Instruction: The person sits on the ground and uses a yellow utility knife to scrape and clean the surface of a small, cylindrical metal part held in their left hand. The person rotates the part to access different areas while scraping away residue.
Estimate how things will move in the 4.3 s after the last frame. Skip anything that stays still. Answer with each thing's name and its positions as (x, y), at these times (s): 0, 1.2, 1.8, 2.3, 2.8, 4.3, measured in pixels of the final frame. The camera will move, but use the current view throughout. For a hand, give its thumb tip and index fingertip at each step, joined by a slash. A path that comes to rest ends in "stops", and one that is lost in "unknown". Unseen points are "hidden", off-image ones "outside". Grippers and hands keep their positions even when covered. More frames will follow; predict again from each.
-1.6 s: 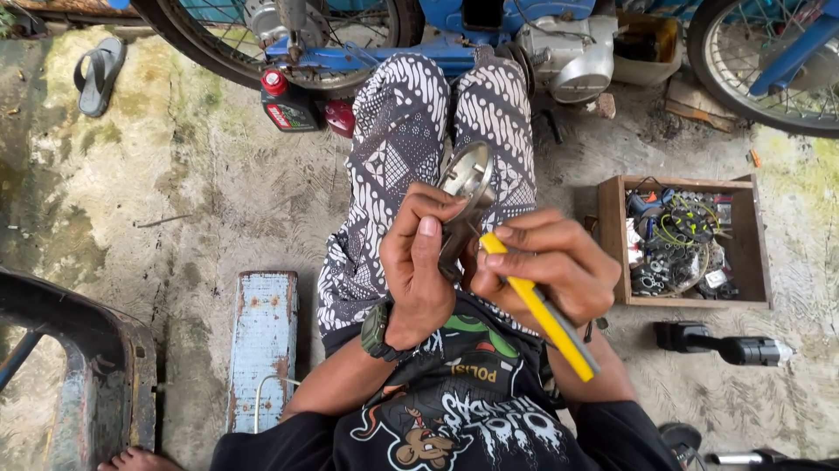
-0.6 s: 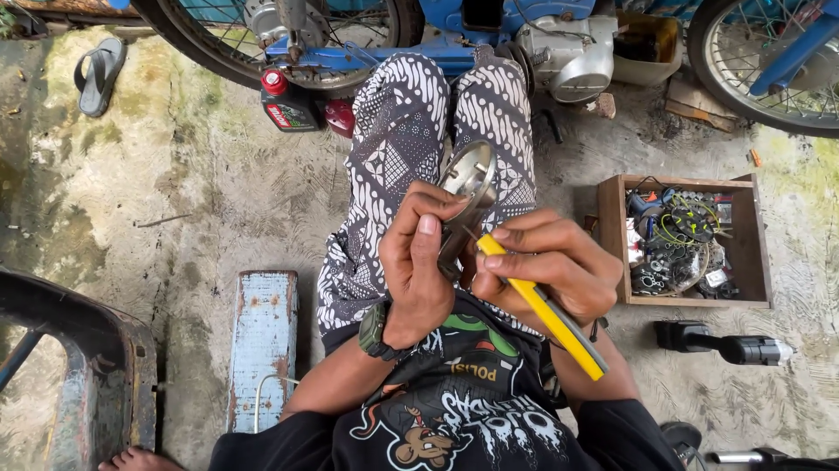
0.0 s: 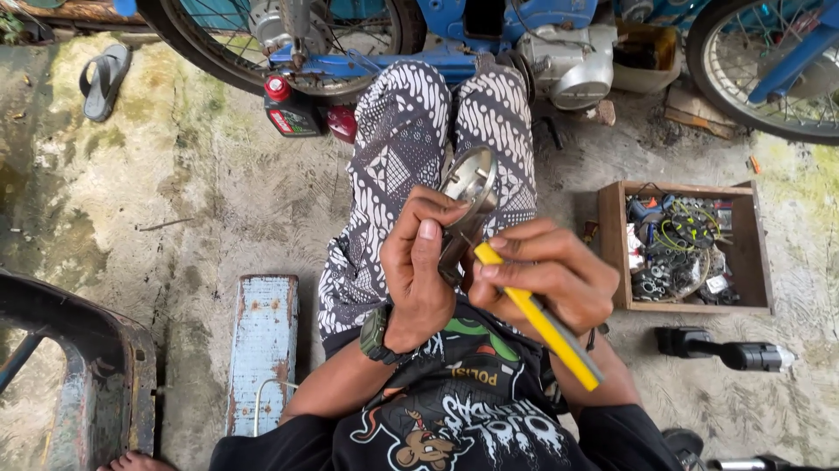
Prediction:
right hand: (468, 270)/(482, 271) (478, 261)/(490, 265) (479, 250)/(490, 259) (473, 264)/(485, 268) (471, 269)/(486, 272) (483, 253)/(494, 260)

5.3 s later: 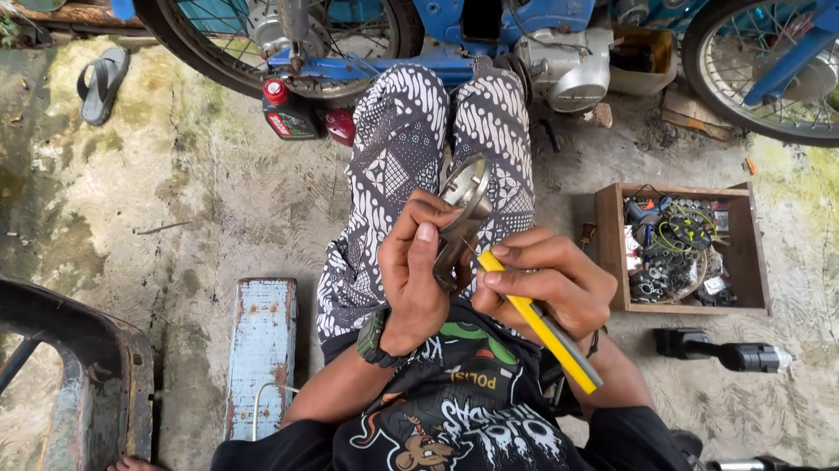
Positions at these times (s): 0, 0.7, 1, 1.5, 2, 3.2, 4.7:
yellow utility knife: (540, 322) (544, 325) (556, 312) (549, 319) (543, 324) (548, 319) (537, 328)
right hand: (475, 276)/(487, 282) (480, 279)/(490, 286) (495, 261)/(505, 267) (489, 272)/(499, 275) (480, 275)/(489, 282) (488, 265)/(495, 276) (476, 288)/(487, 287)

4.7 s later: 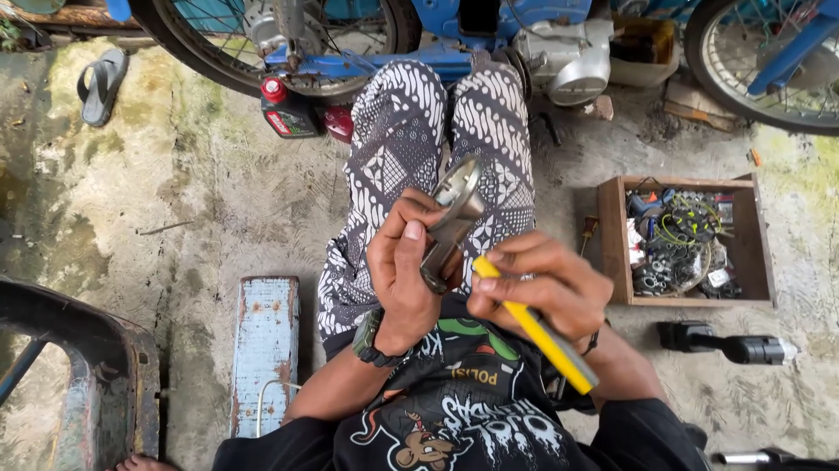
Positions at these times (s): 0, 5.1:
yellow utility knife: (535, 324) (550, 308)

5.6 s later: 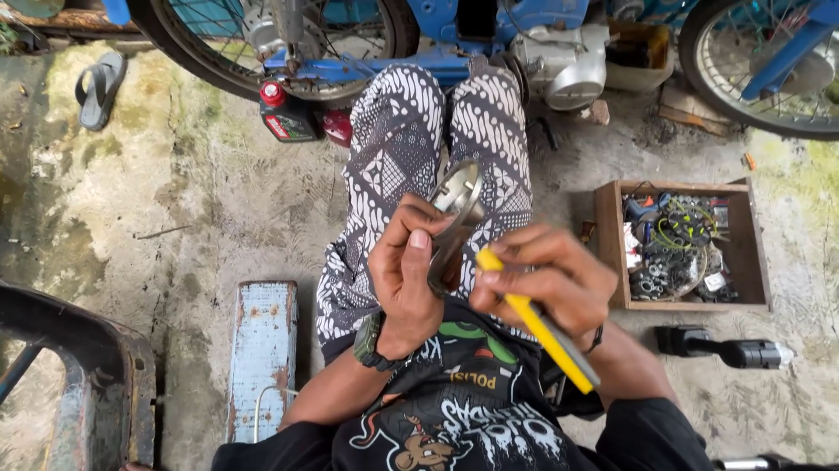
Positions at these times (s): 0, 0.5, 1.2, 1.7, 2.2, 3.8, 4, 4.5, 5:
yellow utility knife: (537, 321) (537, 326) (537, 319) (544, 310) (537, 311) (533, 323) (532, 320) (535, 320) (539, 303)

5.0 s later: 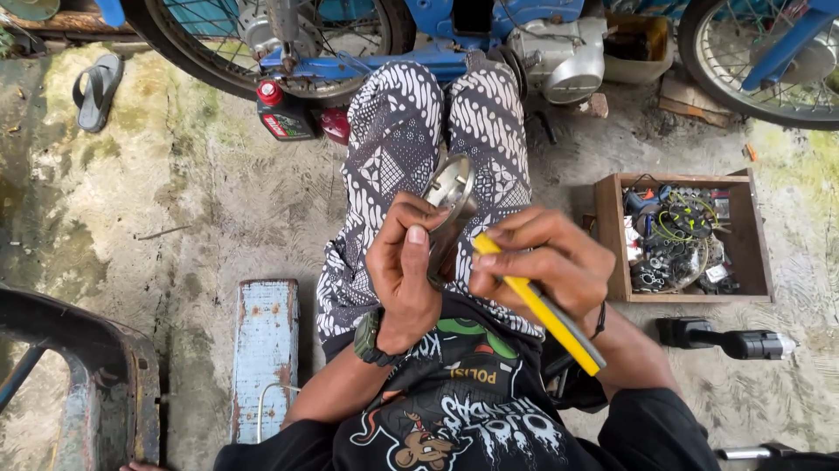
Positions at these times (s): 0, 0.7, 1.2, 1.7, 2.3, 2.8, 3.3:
yellow utility knife: (539, 304) (540, 305) (533, 315) (526, 321) (531, 311) (538, 316) (540, 302)

